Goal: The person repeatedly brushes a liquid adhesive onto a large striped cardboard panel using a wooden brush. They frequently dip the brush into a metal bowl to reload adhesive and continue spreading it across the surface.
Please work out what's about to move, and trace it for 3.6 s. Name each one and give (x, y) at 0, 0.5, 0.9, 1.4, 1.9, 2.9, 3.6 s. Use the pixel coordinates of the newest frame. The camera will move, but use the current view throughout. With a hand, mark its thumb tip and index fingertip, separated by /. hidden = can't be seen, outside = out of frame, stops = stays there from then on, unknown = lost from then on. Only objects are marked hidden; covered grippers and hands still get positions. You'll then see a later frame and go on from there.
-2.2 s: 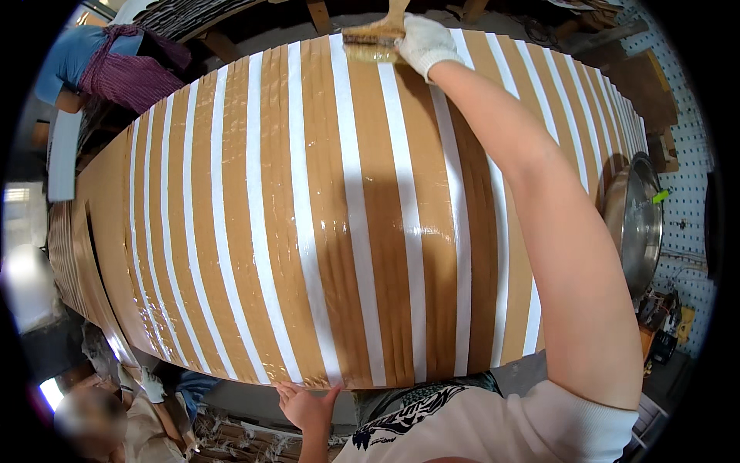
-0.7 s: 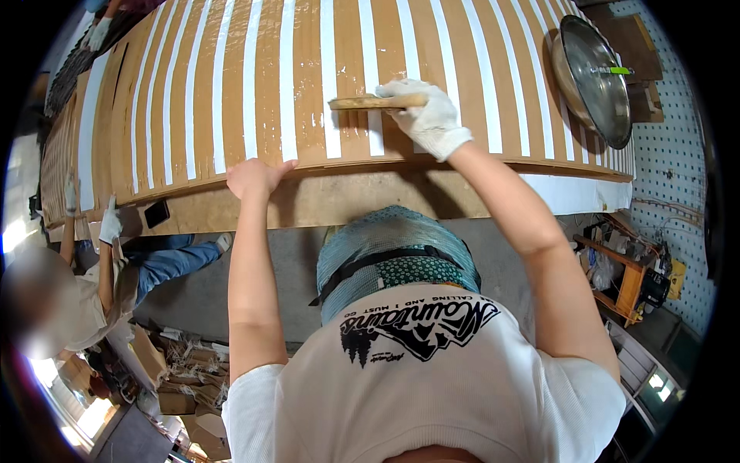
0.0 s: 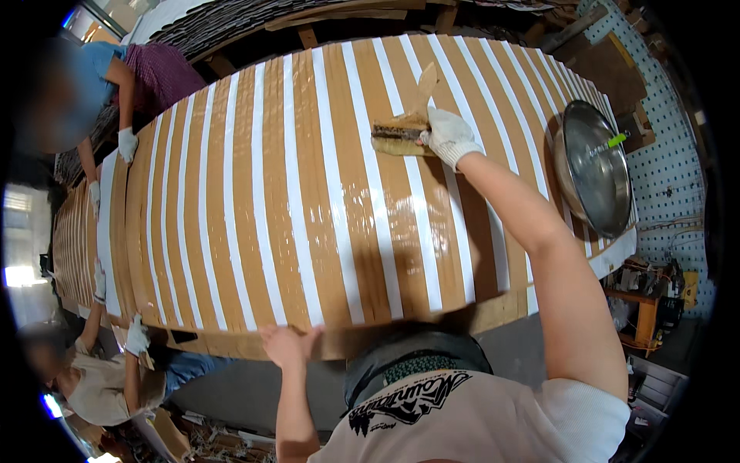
wide wooden brush: (405, 127) (375, 39) (350, 61) (315, 56) (286, 46) (307, 197) (332, 324)
left hand: (322, 330)/(276, 330) (322, 338)/(277, 342) (316, 324)/(262, 313) (327, 350)/(279, 337) (332, 337)/(275, 328) (331, 323)/(274, 323) (285, 328)/(267, 321)
right hand: (421, 136)/(431, 122) (391, 43)/(395, 33) (360, 59)/(360, 48) (324, 57)/(322, 47) (297, 47)/(301, 37) (316, 202)/(340, 191) (357, 318)/(337, 308)

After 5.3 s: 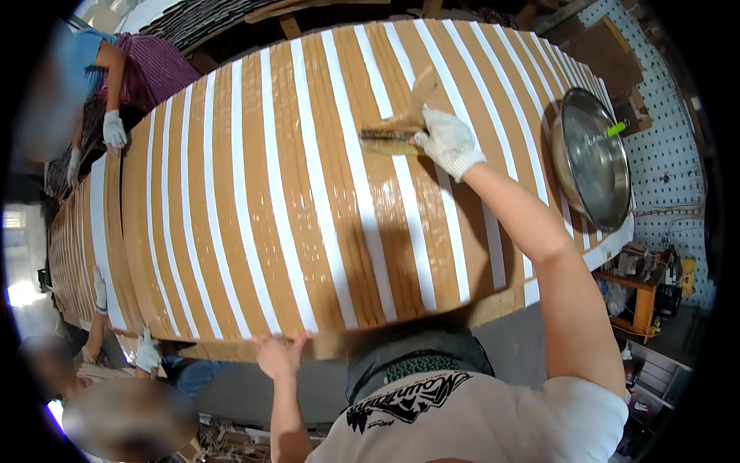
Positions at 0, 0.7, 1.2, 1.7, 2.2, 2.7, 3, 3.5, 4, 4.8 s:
wide wooden brush: (395, 128) (339, 34) (293, 51) (191, 107) (373, 34) (214, 88) (262, 87) (272, 103) (447, 124) (484, 192)
left hand: (310, 336)/(281, 342) (309, 335)/(268, 336) (312, 340)/(271, 340) (323, 339)/(277, 338) (310, 336)/(261, 336) (323, 342)/(270, 343) (317, 340)/(266, 339) (316, 333)/(267, 335) (315, 330)/(267, 333) (316, 327)/(265, 328)
right hand: (415, 137)/(423, 123) (359, 34)/(359, 21) (309, 45)/(312, 34) (191, 121)/(204, 107) (369, 42)/(384, 43) (213, 110)/(228, 104) (260, 109)/(277, 102) (272, 121)/(286, 121) (426, 126)/(435, 124) (457, 194)/(471, 191)

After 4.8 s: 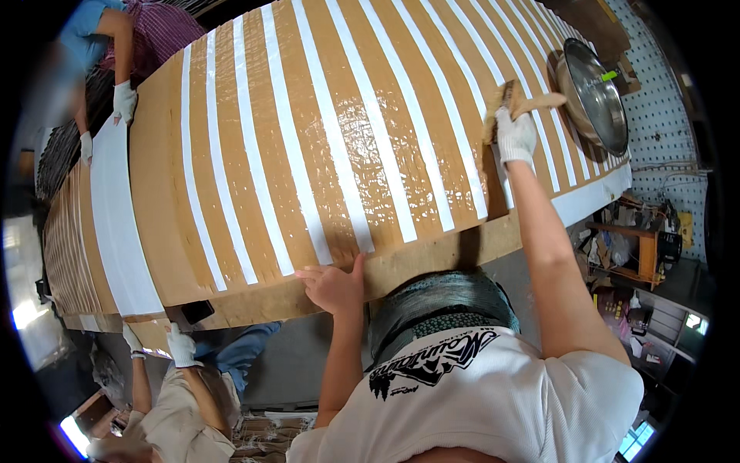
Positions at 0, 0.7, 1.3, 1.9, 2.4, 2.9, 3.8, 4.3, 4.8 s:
wide wooden brush: (512, 109) (531, 152) (284, 211) (478, 134) (580, 200) (607, 258) (635, 127) (595, 111) (602, 96)
left hand: (361, 258)/(303, 268) (346, 279)/(307, 267) (300, 291)/(288, 271) (298, 293)/(284, 272) (400, 278)/(394, 261) (531, 250)/(531, 241) (563, 204)/(558, 196) (555, 271)/(547, 269) (568, 278)/(557, 276)
right hand: (491, 110)/(500, 110) (517, 155)/(523, 156) (295, 237)/(304, 230) (475, 170)/(477, 169) (581, 202)/(577, 195) (612, 259)/(606, 255) (641, 132)/(633, 126) (602, 114)/(598, 113) (609, 90)/(605, 90)

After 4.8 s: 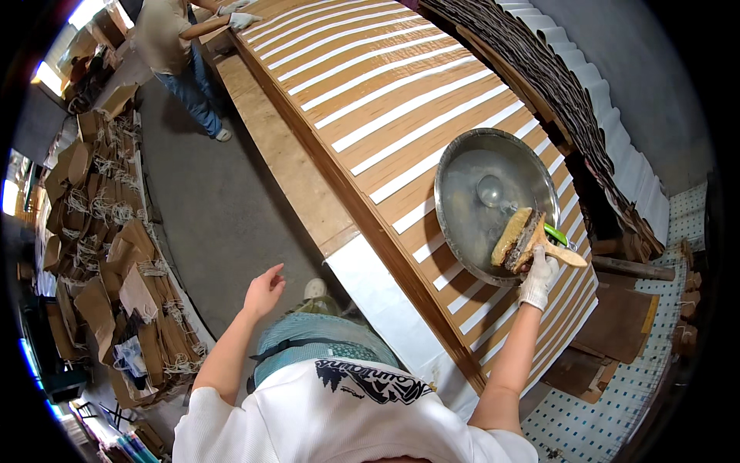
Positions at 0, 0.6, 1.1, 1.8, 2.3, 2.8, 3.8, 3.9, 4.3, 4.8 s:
wide wooden brush: (526, 241) (469, 152) (400, 89) (484, 63) (387, 86) (358, 99) (371, 139) (384, 140) (485, 96) (503, 89)
left hand: (283, 285)/(282, 268) (290, 177)/(300, 158) (299, 144)/(319, 134) (289, 154)/(303, 151) (289, 152)/(312, 147) (292, 130)/(307, 115) (316, 139)/(298, 125) (316, 140)/(299, 125) (301, 154)/(290, 117) (299, 154)/(289, 116)
right hand: (541, 242)/(539, 244) (484, 158)/(482, 165) (406, 98)/(416, 102) (484, 69)/(497, 69) (392, 94)/(397, 92) (371, 112)/(372, 103) (382, 147)/(392, 146) (393, 151)/(404, 152) (490, 107)/(498, 106) (507, 99)/(512, 97)

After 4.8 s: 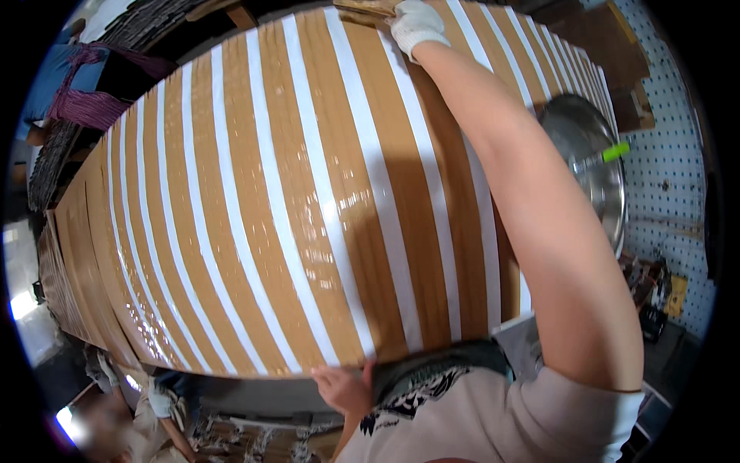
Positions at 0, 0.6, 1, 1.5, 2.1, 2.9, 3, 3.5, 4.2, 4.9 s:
wide wooden brush: (365, 9) (467, 329) (480, 298) stops
metal bowl with green-handled ladle: (580, 174) (580, 174) (580, 174) (580, 174) (580, 174) (567, 194) (575, 190) (637, 202) (641, 169) (616, 152)
left hand: (373, 362)/(319, 367) (366, 349)/(312, 353) (357, 364)/(317, 354) (465, 373)/(457, 354) (522, 256)/(502, 235) (373, 230)/(405, 223) (390, 249)/(414, 237) (588, 234)/(589, 226) (624, 186)/(620, 183) (609, 176)/(602, 182)
right hand: (384, 15)/(382, 4) (464, 329)/(466, 307) (506, 299)/(499, 287) (534, 340)/(537, 342) (599, 329)/(593, 337) (607, 177)/(599, 180) (607, 174)/(599, 179) (646, 187)/(642, 191) (648, 169)/(644, 169) (618, 136)/(614, 139)

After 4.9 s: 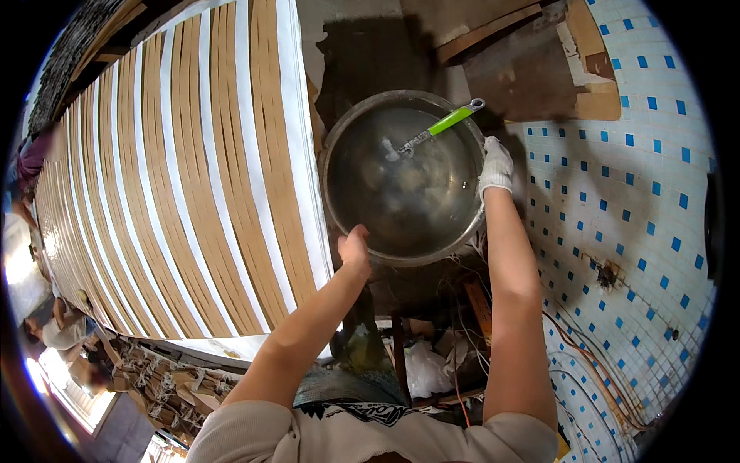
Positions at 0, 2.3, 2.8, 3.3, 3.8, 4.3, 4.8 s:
wide wooden brush: (84, 300) (84, 300) (87, 299) (72, 305) (70, 297) (76, 305) (67, 261)
right hand: (492, 136)/(486, 141) (137, 352)/(132, 342) (109, 321)/(103, 318) (75, 315)/(69, 309) (73, 302)/(70, 297) (82, 309)/(80, 304) (67, 267)/(68, 258)

